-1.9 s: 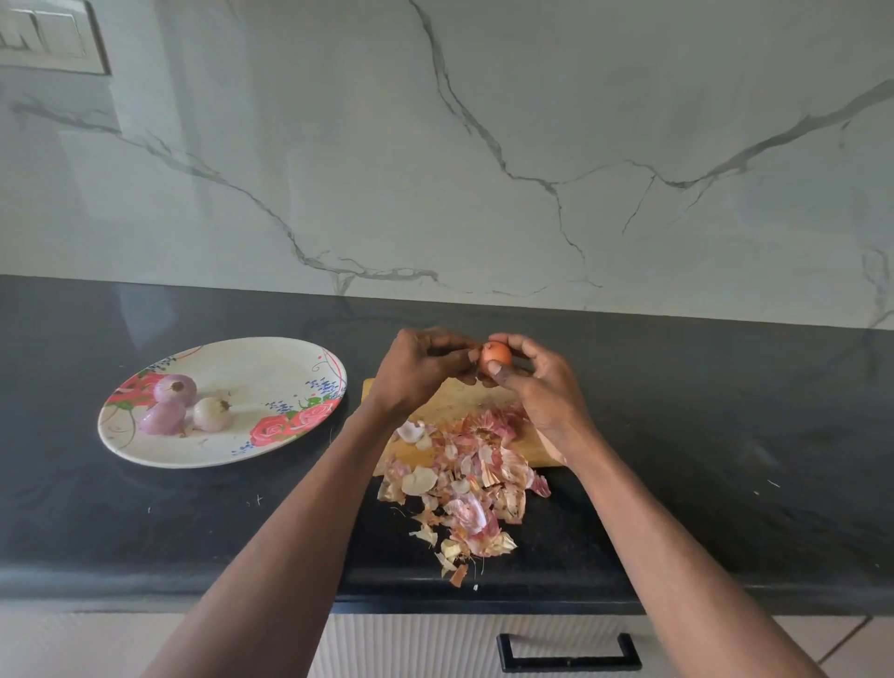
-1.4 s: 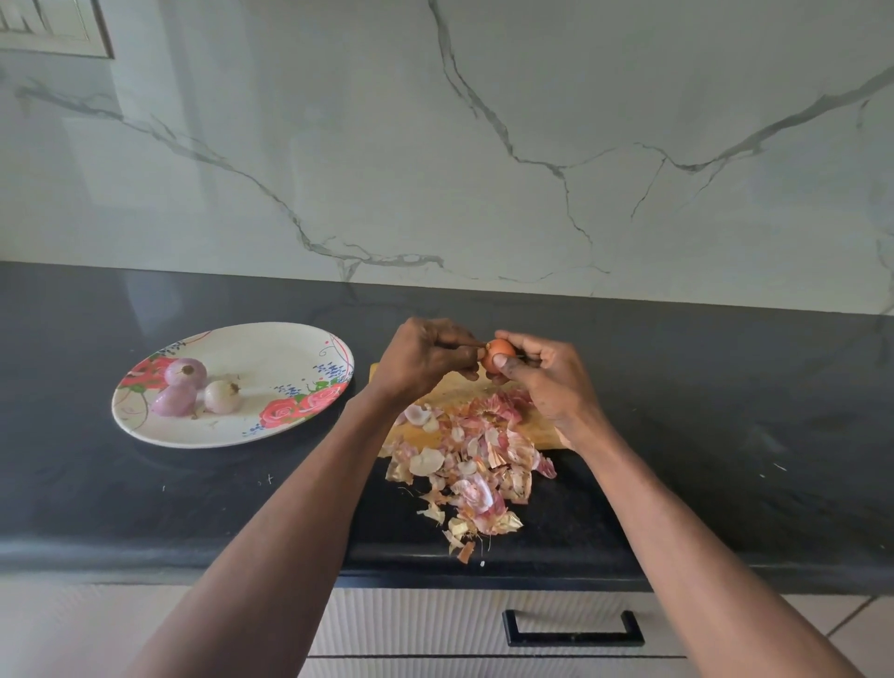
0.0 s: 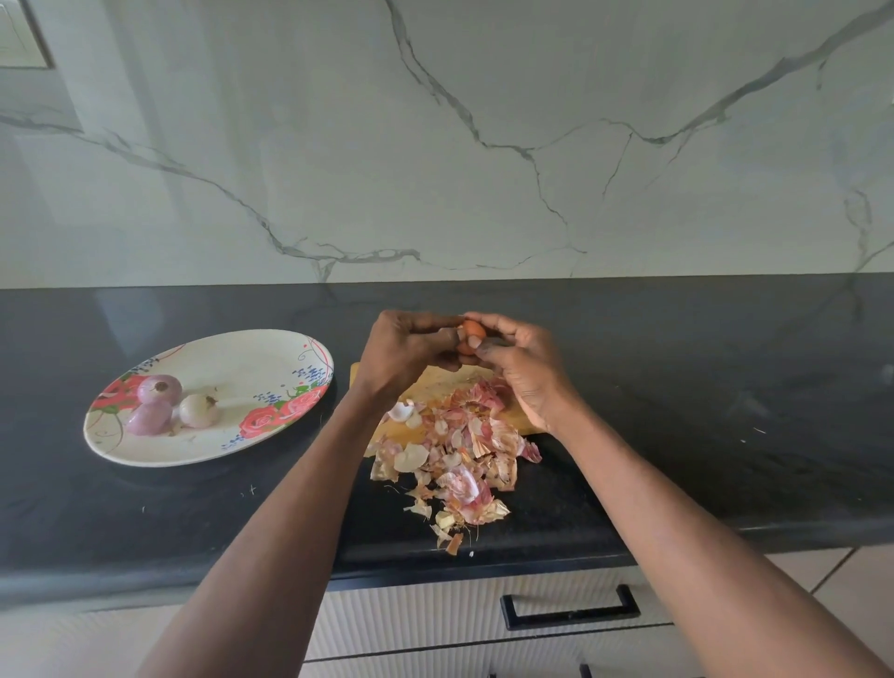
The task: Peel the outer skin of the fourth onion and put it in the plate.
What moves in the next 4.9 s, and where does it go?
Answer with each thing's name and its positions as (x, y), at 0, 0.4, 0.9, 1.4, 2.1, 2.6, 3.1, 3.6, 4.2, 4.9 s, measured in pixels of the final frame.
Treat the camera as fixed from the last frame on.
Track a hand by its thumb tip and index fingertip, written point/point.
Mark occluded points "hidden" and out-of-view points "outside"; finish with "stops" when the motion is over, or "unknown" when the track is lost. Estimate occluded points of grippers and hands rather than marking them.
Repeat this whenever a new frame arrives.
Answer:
left hand: (456, 334)/(463, 321) (460, 343)/(464, 331) (435, 334)/(450, 326) (453, 330)/(460, 323) (455, 339)/(459, 340) (445, 327)/(450, 321) (456, 345)/(463, 334) (444, 342)/(460, 334) (449, 334)/(457, 323) (436, 332)/(433, 350)

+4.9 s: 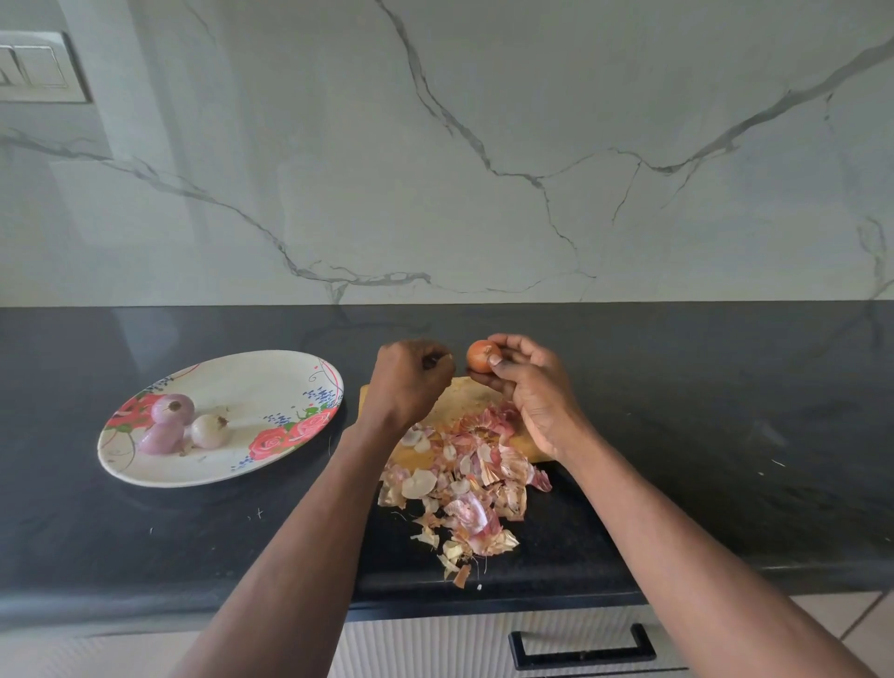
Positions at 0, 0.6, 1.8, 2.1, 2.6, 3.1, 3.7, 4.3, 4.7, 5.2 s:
left hand: (446, 356)/(442, 374) (463, 360)/(468, 353) (462, 357)/(460, 357) (461, 359)/(461, 361) (459, 356)/(454, 364) (442, 371)/(449, 370) (469, 367)/(474, 360) (472, 367)/(476, 362) (471, 364)/(463, 373) (454, 356)/(446, 367)
right hand: (487, 365)/(485, 344) (481, 361)/(481, 344) (486, 361)/(470, 351) (491, 352)/(471, 361) (494, 350)/(481, 351) (503, 351)/(487, 348) (492, 347)/(479, 356) (494, 348)/(486, 360) (477, 360)/(472, 359) (480, 365)/(472, 349)

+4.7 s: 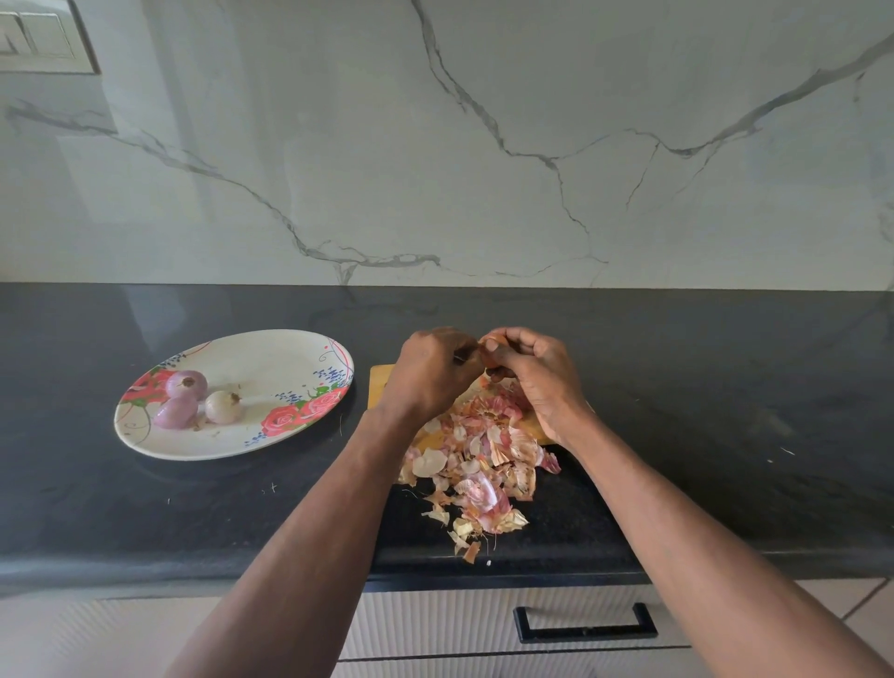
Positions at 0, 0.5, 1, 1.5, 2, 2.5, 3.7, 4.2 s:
left hand: (482, 346)/(474, 355) (466, 338)/(457, 349) (447, 348)/(459, 333) (477, 341)/(480, 333) (477, 344)/(471, 356) (477, 344)/(477, 345) (473, 349)/(476, 356) (455, 342)/(460, 352)
right hand: (488, 342)/(483, 341) (491, 347)/(483, 331) (500, 345)/(493, 327) (494, 343)/(499, 331) (485, 349)/(492, 341) (492, 346)/(496, 334) (490, 348)/(489, 335) (501, 341)/(498, 311)

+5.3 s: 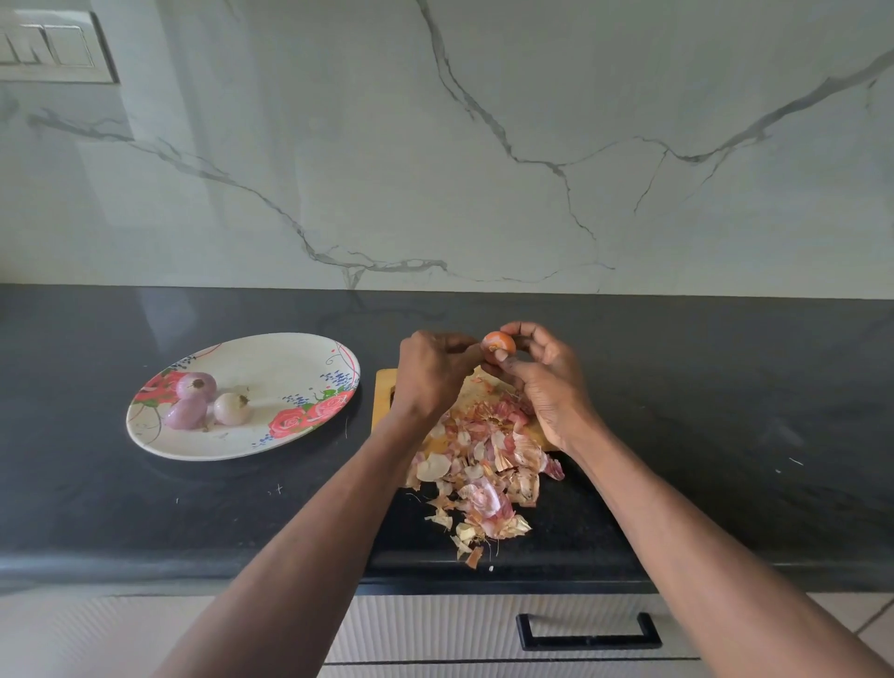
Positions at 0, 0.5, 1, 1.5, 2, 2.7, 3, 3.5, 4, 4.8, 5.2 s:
left hand: (482, 345)/(485, 349) (468, 340)/(477, 353) (477, 332)/(477, 324) (477, 328)/(481, 337) (457, 335)/(461, 319) (486, 352)/(488, 344) (485, 347)/(487, 342) (455, 340)/(462, 347) (472, 343)/(477, 332) (480, 347)/(486, 338) (476, 340)/(482, 343)
right hand: (490, 356)/(499, 333) (492, 359)/(495, 332) (499, 354)/(502, 326) (487, 346)/(497, 330) (498, 345)/(499, 335) (497, 344)/(496, 342) (496, 348)/(494, 335) (504, 343)/(498, 327) (505, 345)/(501, 326) (488, 358)/(503, 333) (491, 355)/(507, 330)

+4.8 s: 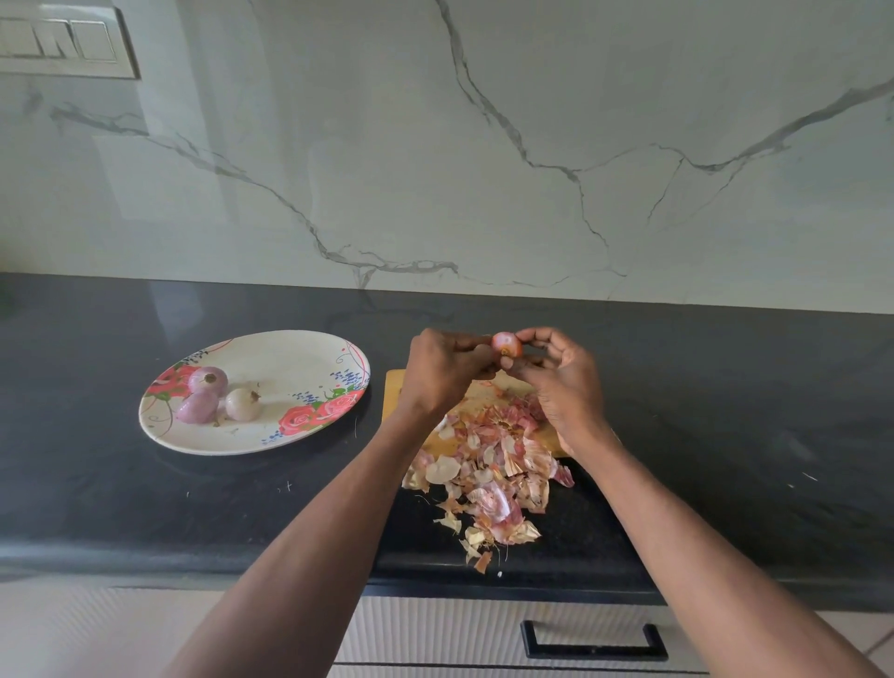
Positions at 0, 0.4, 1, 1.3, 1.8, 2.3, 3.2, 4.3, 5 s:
left hand: (492, 351)/(498, 342) (488, 344)/(494, 347) (481, 347)/(498, 352) (479, 333)/(492, 341) (468, 327)/(476, 337) (489, 347)/(494, 344) (493, 348)/(498, 350) (488, 346)/(492, 334) (484, 343)/(488, 333)

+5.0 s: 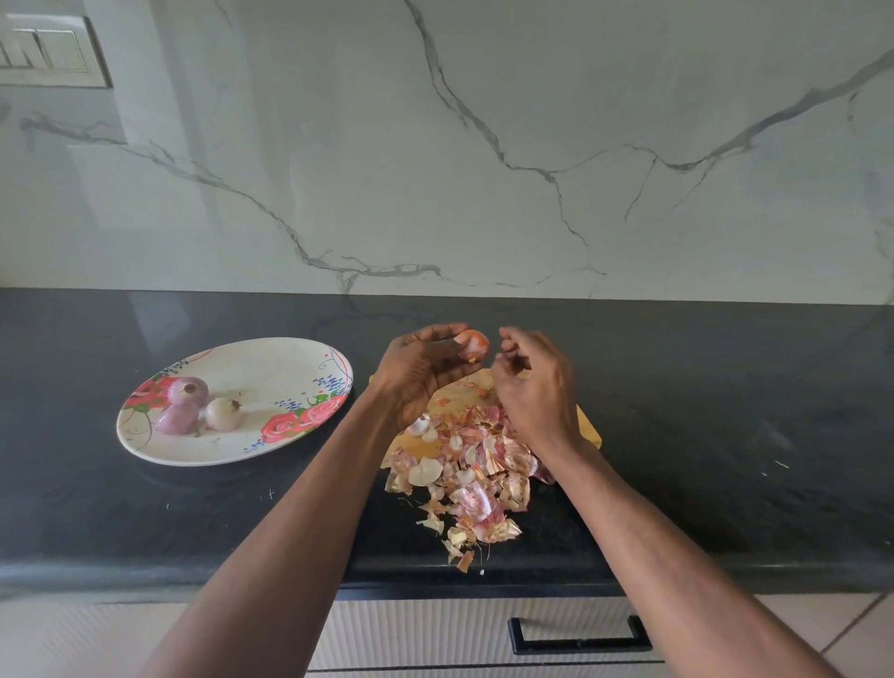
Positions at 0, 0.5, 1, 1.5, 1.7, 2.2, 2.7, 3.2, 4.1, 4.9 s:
left hand: (464, 345)/(468, 335) (471, 358)/(476, 345) (467, 346)/(473, 337) (473, 348)/(474, 341) (469, 351)/(479, 346) (461, 349)/(471, 339) (483, 353)/(477, 344) (463, 344)/(477, 335) (470, 352)/(483, 342) (483, 352)/(478, 345)
right hand: (495, 358)/(498, 341) (478, 354)/(484, 358) (495, 348)/(492, 340) (496, 355)/(496, 362) (501, 352)/(504, 358) (482, 347)/(489, 342) (485, 351)/(495, 378) (489, 351)/(496, 341) (494, 353)/(500, 365) (484, 349)/(487, 366)

